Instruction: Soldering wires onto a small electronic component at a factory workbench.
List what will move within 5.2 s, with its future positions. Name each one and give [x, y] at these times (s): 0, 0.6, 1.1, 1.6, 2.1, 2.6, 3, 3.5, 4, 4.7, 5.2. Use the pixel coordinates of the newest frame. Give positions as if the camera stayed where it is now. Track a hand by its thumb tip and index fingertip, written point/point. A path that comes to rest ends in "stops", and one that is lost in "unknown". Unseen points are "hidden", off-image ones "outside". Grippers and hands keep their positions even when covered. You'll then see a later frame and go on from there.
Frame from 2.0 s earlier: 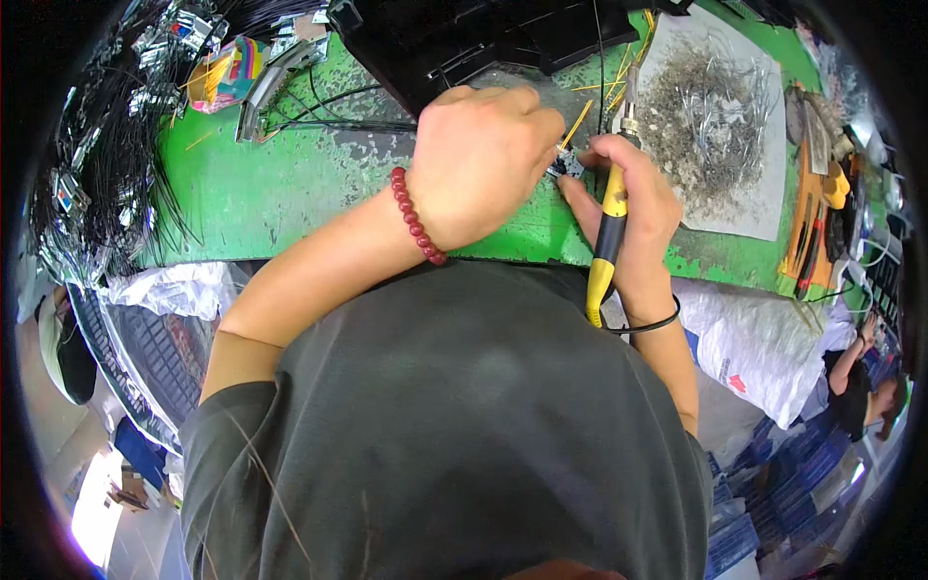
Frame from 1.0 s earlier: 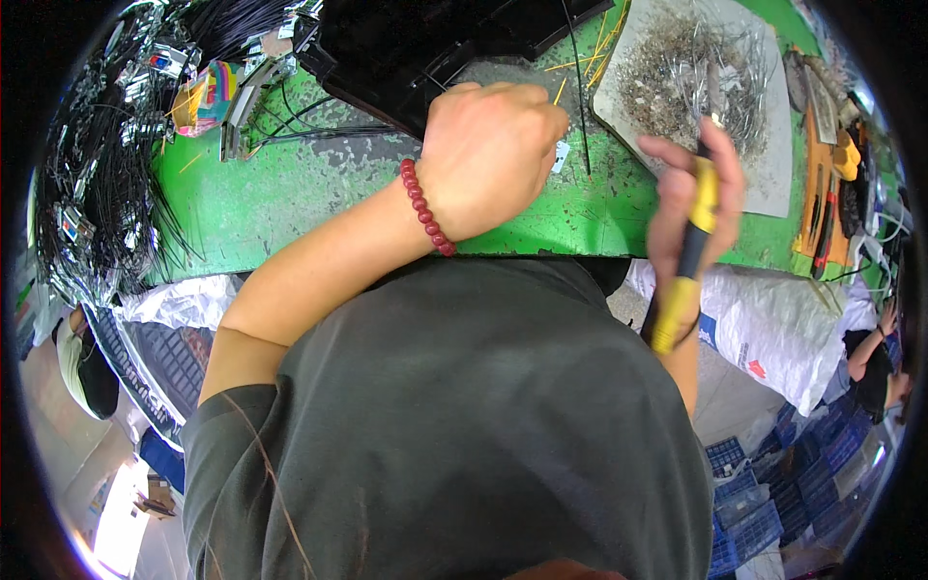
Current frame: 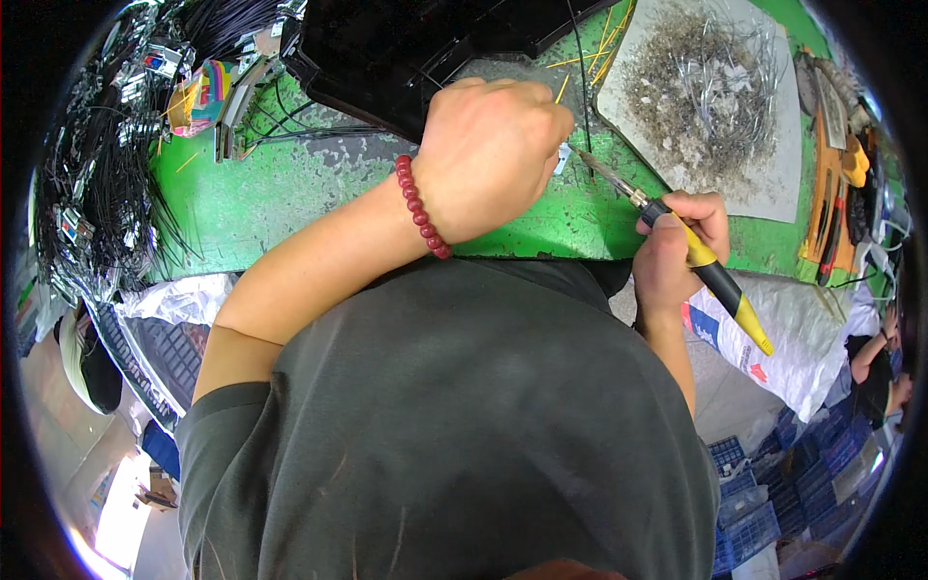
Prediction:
left hand: [549, 139]/[538, 141] [551, 144]/[541, 146] [544, 139]/[536, 138] [542, 149]/[541, 144] [539, 155]/[546, 148] [539, 153]/[547, 149] [541, 155]/[547, 151] [541, 152]/[543, 148] stops
right hand: [658, 211]/[665, 202] [674, 224]/[678, 209] [673, 223]/[677, 209] [664, 217]/[674, 208] [663, 216]/[672, 207] [656, 206]/[664, 201] [650, 204]/[661, 200] [673, 212]/[675, 201] [671, 214]/[678, 202] [663, 225]/[672, 211] [663, 228]/[672, 213]

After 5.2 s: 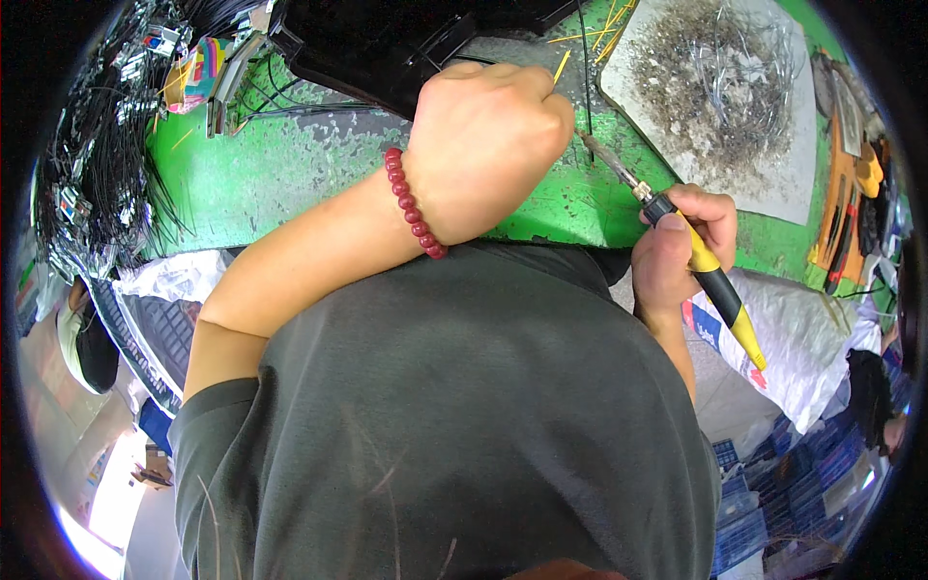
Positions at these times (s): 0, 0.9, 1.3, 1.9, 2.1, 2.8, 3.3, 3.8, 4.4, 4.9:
yellow and black soldering iron: [682, 233] [676, 233] [687, 235] [686, 232] [687, 232] [665, 180] [656, 100] [683, 213] [698, 179] [681, 172]
small white circuit board with wires: hidden hidden hidden hidden [561, 137] [595, 113] hidden hidden hidden hidden
right hand: [668, 216]/[679, 201] [648, 195]/[659, 192] [683, 210]/[686, 206] [682, 213]/[687, 199] [685, 215]/[689, 197] [595, 133]/[632, 105] [602, 61]/[631, 21] [614, 175]/[660, 134] [611, 153]/[681, 106] [593, 175]/[650, 106]

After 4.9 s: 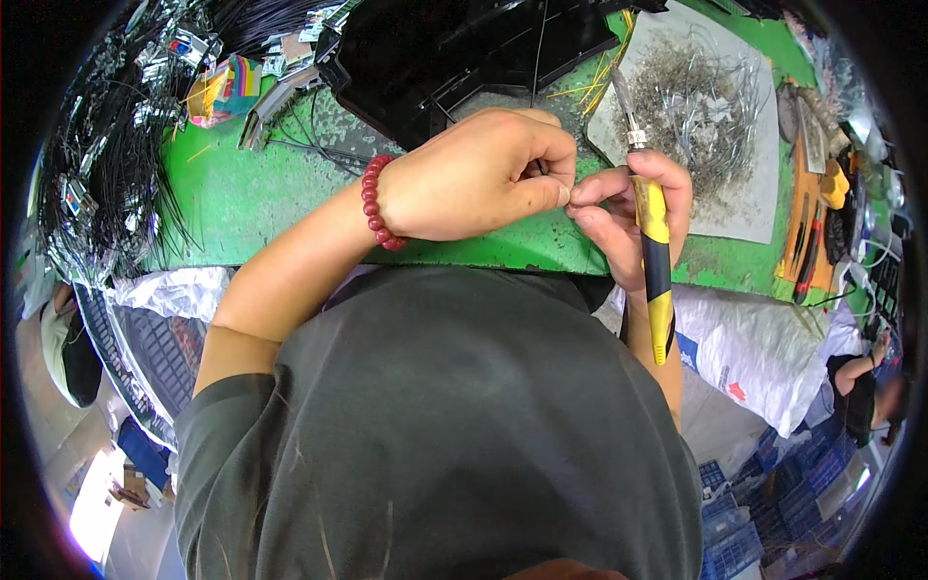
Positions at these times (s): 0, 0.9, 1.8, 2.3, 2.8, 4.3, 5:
yellow and black soldering iron: [651, 207] [666, 270] [651, 272] [648, 272] [646, 268] [673, 210] [778, 299]
black plastic housing: [464, 55] [464, 55] [464, 55] [464, 55] [464, 55] [464, 55] [556, 58]
small white circuit board with wires: hidden [561, 175] [561, 177] [560, 176] [562, 175] hidden [749, 221]
curved silver plastic strip with wires: [273, 100] [273, 100] [273, 100] [273, 100] [273, 100] [273, 100] outside
left hand: [559, 190]/[550, 180] [542, 177]/[531, 171] [535, 176]/[527, 168] [537, 176]/[528, 167] [539, 174]/[528, 168] [512, 170]/[573, 89] [596, 39]/[630, 31]
right hand: [579, 213]/[627, 155] [655, 253]/[662, 234] [623, 254]/[641, 242] [619, 252]/[637, 239] [617, 247]/[631, 237] [574, 152]/[646, 160] [751, 226]/[809, 255]

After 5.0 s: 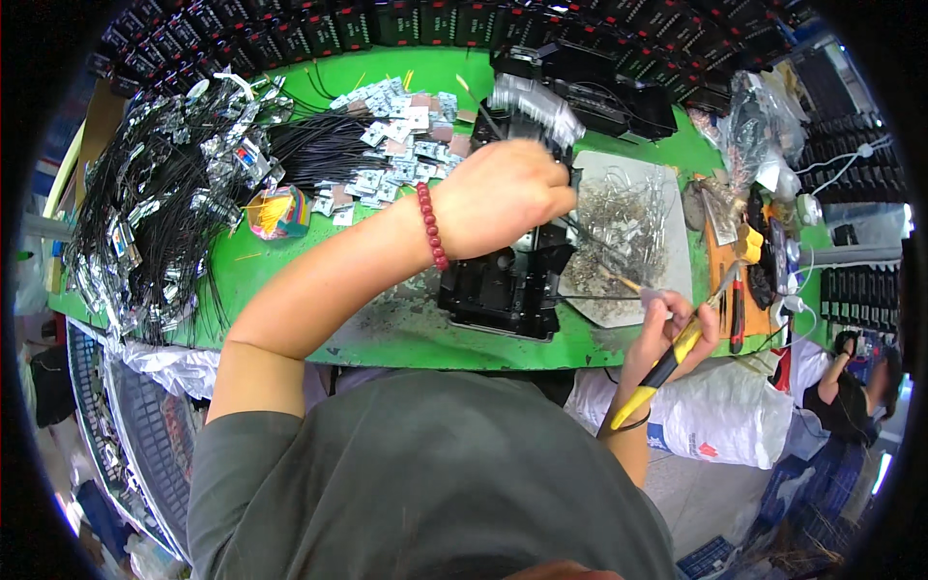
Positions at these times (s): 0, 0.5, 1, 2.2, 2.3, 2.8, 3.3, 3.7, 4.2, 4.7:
yellow and black soldering iron: [684, 342] [555, 362] [733, 357] [467, 233] [443, 235] [391, 245] [392, 265] [509, 299] [595, 346] [564, 304]
black plastic housing: [515, 225] [514, 228] [555, 282] [214, 448] [223, 448] [246, 429] [216, 427] stops
small white circuit board with wires: [650, 299] [517, 329] hidden hidden hidden hidden hidden hidden hidden hidden
curved silver plastic strip with wires: [536, 106] [526, 155] [484, 207] [231, 470] [234, 455] [256, 432] hidden hidden hidden hidden
left hand: [536, 211]/[555, 203] [399, 214]/[399, 203] [415, 231]/[437, 167] [214, 470]/[213, 472] [221, 463]/[224, 466] [255, 436]/[250, 450] [206, 422]/[204, 431] [139, 288]/[114, 284] [250, 179]/[246, 166] [395, 121]/[395, 88]
right hand: [654, 302]/[699, 303] [520, 338]/[527, 330] [755, 301]/[738, 297] [411, 204]/[417, 177] [395, 205]/[401, 177] [362, 224]/[371, 196] [364, 240]/[369, 214] [479, 284]/[484, 254] [572, 319]/[578, 300] [539, 298]/[546, 273]

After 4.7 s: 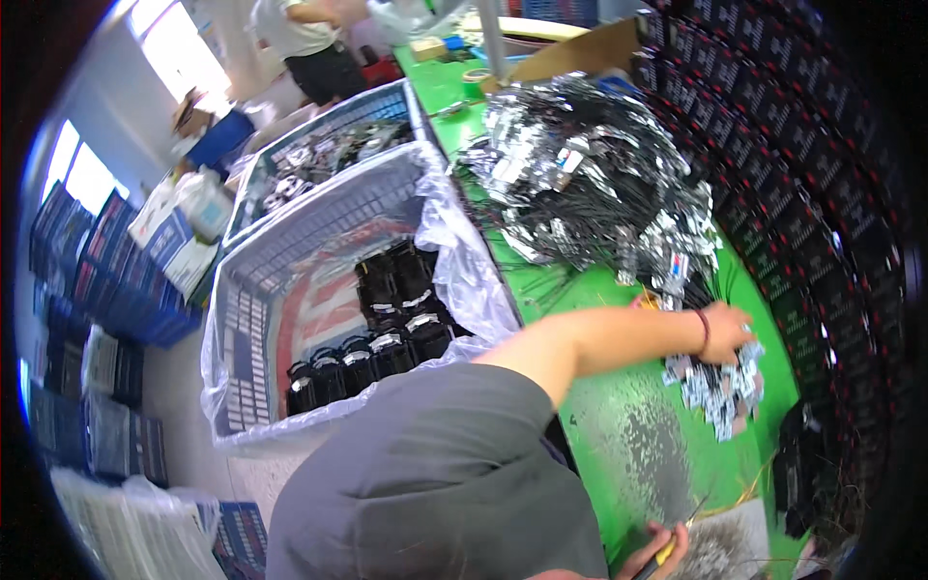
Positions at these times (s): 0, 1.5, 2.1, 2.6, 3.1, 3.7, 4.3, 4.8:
yellow and black soldering iron: [664, 552] hidden [700, 552] outside [655, 543] [680, 564] outside outside
small white circuit board with black wire: hidden [721, 535] [681, 510] [675, 556] [664, 504] stops
left hand: [734, 361]/[753, 344] [708, 537]/[712, 525] [686, 508]/[676, 508] [645, 498]/[654, 499] [628, 435]/[636, 435] [650, 307]/[653, 302] [644, 292]/[642, 290] [636, 276]/[636, 275]
right hand: [662, 535]/[680, 528] [720, 514]/[746, 511] [692, 523]/[725, 518] [679, 554]/[710, 551] [658, 516]/[680, 508] [686, 544]/[699, 535] outside outside

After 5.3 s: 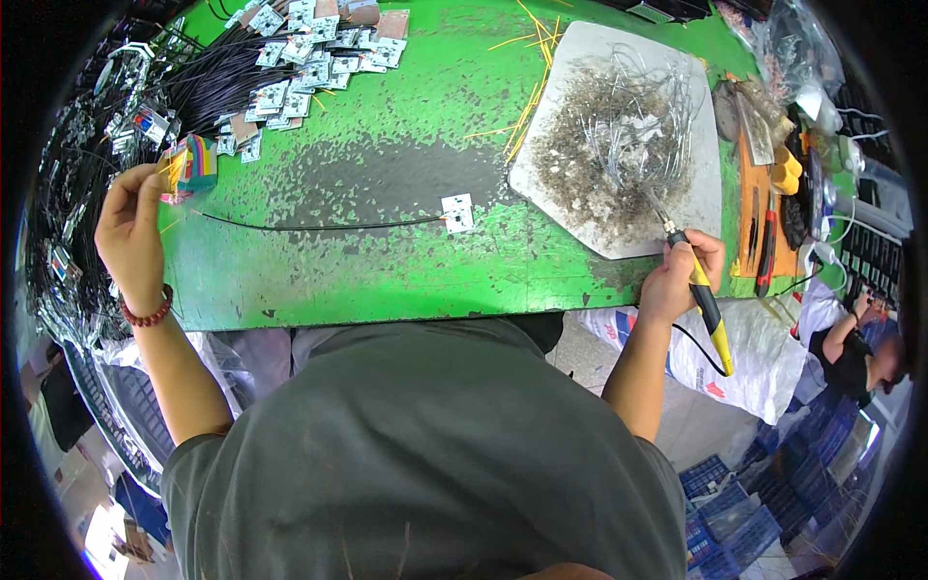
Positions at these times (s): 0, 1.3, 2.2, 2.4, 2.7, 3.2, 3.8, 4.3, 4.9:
yellow and black soldering iron: [693, 270] [569, 280] [536, 262] [572, 275] [572, 278] [577, 269] [523, 260] [576, 280] [570, 284]
short yellow wire: [170, 167] [433, 223] [432, 223] [433, 224] [433, 224] [433, 223] [412, 229] hidden hidden
left hand: [147, 183]/[149, 173] [428, 222]/[420, 224] [430, 224]/[422, 226] [430, 223]/[421, 225] [428, 223]/[421, 226] [430, 223]/[422, 226] [370, 230]/[361, 227] [441, 228]/[434, 224] [443, 228]/[437, 226]
right hand: [680, 239]/[686, 232] [545, 268]/[561, 253] [495, 251]/[506, 203] [542, 267]/[548, 216] [548, 260]/[560, 247] [550, 254]/[567, 235] [478, 236]/[481, 205] [551, 262]/[566, 243] [538, 264]/[557, 257]

